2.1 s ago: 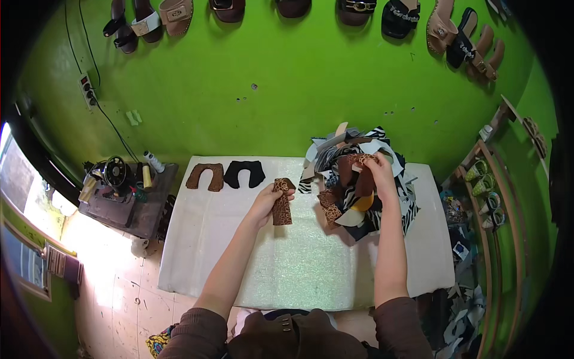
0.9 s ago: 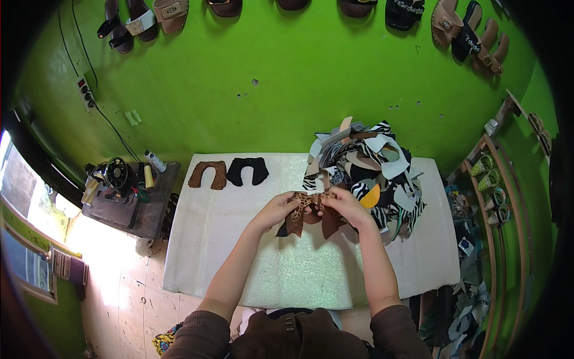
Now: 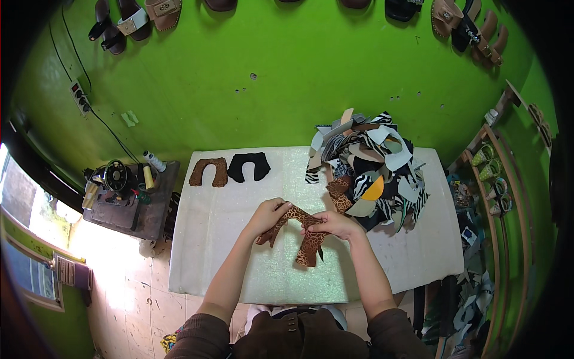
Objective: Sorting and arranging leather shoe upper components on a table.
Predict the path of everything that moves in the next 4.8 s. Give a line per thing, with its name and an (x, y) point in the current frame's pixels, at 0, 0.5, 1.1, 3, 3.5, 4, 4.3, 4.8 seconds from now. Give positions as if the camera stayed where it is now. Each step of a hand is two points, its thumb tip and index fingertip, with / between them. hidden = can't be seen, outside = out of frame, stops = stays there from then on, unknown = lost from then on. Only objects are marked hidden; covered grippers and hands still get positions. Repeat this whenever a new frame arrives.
leopard-print shoe upper pieces: (300, 221) (254, 209) (211, 198) (206, 173) (212, 169) stops
left hand: (291, 205)/(289, 210) (237, 213)/(247, 213) (202, 203)/(204, 206) (198, 177)/(199, 170) (205, 167)/(202, 159) (212, 178)/(210, 166) (212, 179)/(208, 165) (217, 191)/(212, 179)
right hand: (308, 229)/(303, 227) (278, 213)/(275, 209) (227, 198)/(229, 195) (225, 171)/(224, 168) (231, 175)/(233, 168) (216, 185)/(221, 172) (216, 187)/(221, 173) (221, 203)/(225, 188)

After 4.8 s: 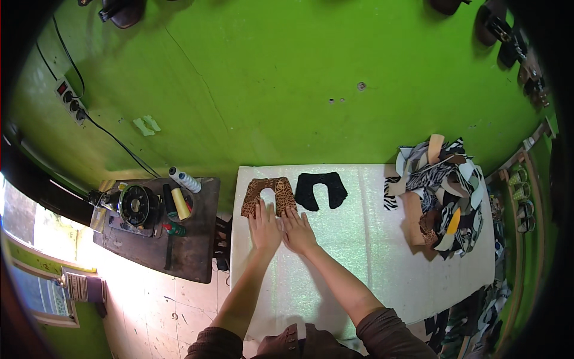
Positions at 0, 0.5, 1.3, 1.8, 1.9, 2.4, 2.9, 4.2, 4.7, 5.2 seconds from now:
leopard-print shoe upper pieces with brown backing: (429, 225) (429, 225) (421, 226) (442, 201) (445, 197) (464, 191) (453, 210) (408, 257) (405, 262) (410, 250)
left hand: (278, 219)/(269, 203) (337, 241)/(332, 228) (413, 221)/(405, 218) (428, 210)/(423, 203) (428, 207)/(423, 201) (440, 193)/(437, 190) (436, 212)/(437, 185) (404, 230)/(407, 239) (398, 239)/(404, 240) (384, 233)/(387, 234)
right hand: (283, 232)/(286, 212) (342, 246)/(341, 240) (426, 212)/(431, 207) (450, 192)/(450, 190) (453, 189)/(454, 185) (475, 175)/(475, 168) (453, 198)/(450, 191) (422, 235)/(424, 229) (422, 235)/(421, 227) (440, 226)/(442, 222)

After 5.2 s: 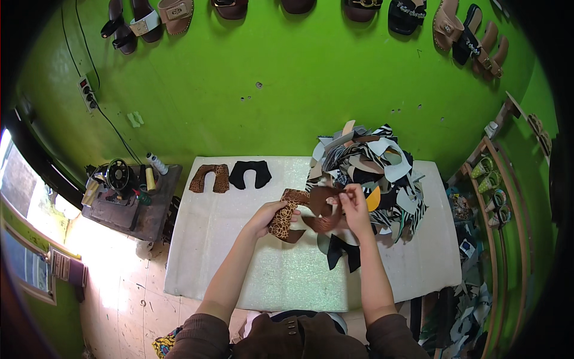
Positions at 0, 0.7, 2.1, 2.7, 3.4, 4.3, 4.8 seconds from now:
leopard-print shoe upper pieces with brown backing: (300, 212) (299, 223) (298, 242) (298, 220) (273, 217) (214, 188) (218, 177)
left hand: (285, 201)/(294, 206) (301, 211)/(308, 218) (298, 192)/(316, 219) (293, 213)/(296, 220) (255, 218)/(264, 216) (199, 191)/(202, 192) (204, 182)/(205, 182)
right hand: (341, 195)/(342, 192) (309, 214)/(314, 205) (302, 230)/(299, 227) (314, 234)/(308, 213) (291, 219)/(287, 216) (228, 195)/(229, 187) (232, 184)/(236, 175)

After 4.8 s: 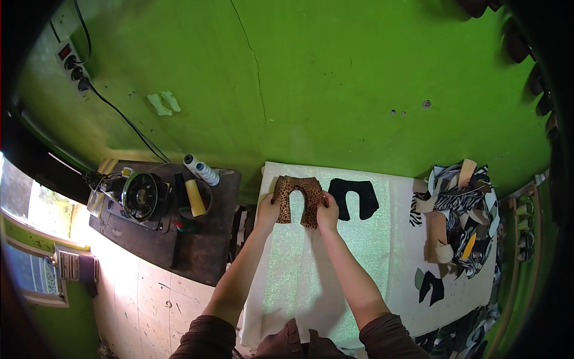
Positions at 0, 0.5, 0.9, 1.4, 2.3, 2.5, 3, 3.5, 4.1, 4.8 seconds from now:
leopard-print U-shaped shoe upper: hidden hidden hidden hidden hidden hidden hidden hidden (465, 217) (451, 250)
left hand: (277, 198)/(276, 195) (293, 204)/(290, 184) (291, 192)/(294, 176) (295, 204)/(296, 186) (318, 266)/(321, 256) (351, 270)/(352, 260) (406, 266)/(408, 257) (429, 250)/(436, 236) (437, 245)/(435, 234) (456, 253)/(448, 237)
right hand: (319, 203)/(321, 190) (302, 206)/(307, 186) (301, 195)/(301, 177) (298, 202)/(303, 186) (339, 259)/(340, 256) (360, 269)/(361, 265) (417, 268)/(419, 261) (446, 231)/(451, 225) (480, 208)/(477, 205) (455, 238)/(449, 236)

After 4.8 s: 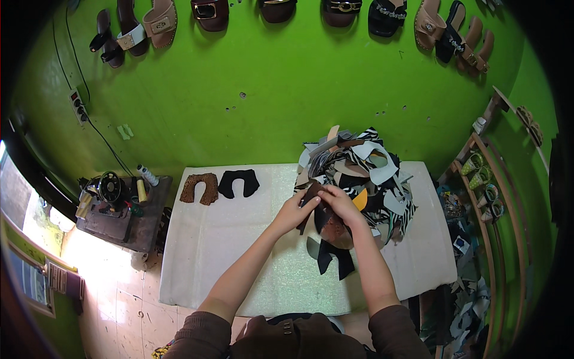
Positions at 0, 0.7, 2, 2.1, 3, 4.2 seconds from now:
leopard-print U-shaped shoe upper: (321, 205) (301, 221) (302, 237) (301, 238) (296, 240) (271, 234)
leopard-print U-shaped shoe upper: (335, 232) hidden hidden hidden (317, 258) (317, 258)
left hand: (319, 203)/(312, 193) (297, 207)/(304, 210) (291, 230)/(293, 232) (288, 223)/(289, 222) (297, 232)/(304, 227) (256, 232)/(265, 234)
right hand: (320, 192)/(316, 193) (318, 216)/(319, 201) (315, 226)/(316, 223) (315, 225)/(316, 222) (313, 243)/(308, 229) (284, 235)/(281, 233)

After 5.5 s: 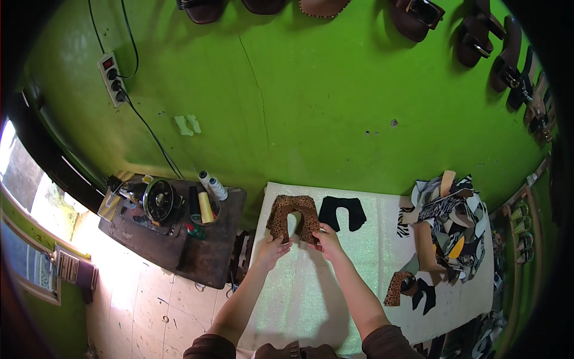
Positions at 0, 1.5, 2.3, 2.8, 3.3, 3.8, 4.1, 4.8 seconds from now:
leopard-print U-shaped shoe upper: (294, 217) (292, 203) stops
left hand: (281, 237)/(282, 236) (289, 210)/(286, 195) (293, 215)/(293, 200) (290, 218)/(288, 203) (309, 268)/(306, 252) (365, 283)/(362, 269) (388, 287)/(384, 274) (397, 284)/(397, 267)
right hand: (313, 232)/(314, 224) (298, 210)/(296, 196) (295, 215)/(300, 198) (294, 218)/(299, 203) (314, 269)/(313, 254) (374, 285)/(376, 274) (405, 276)/(410, 267) (400, 283)/(400, 273)

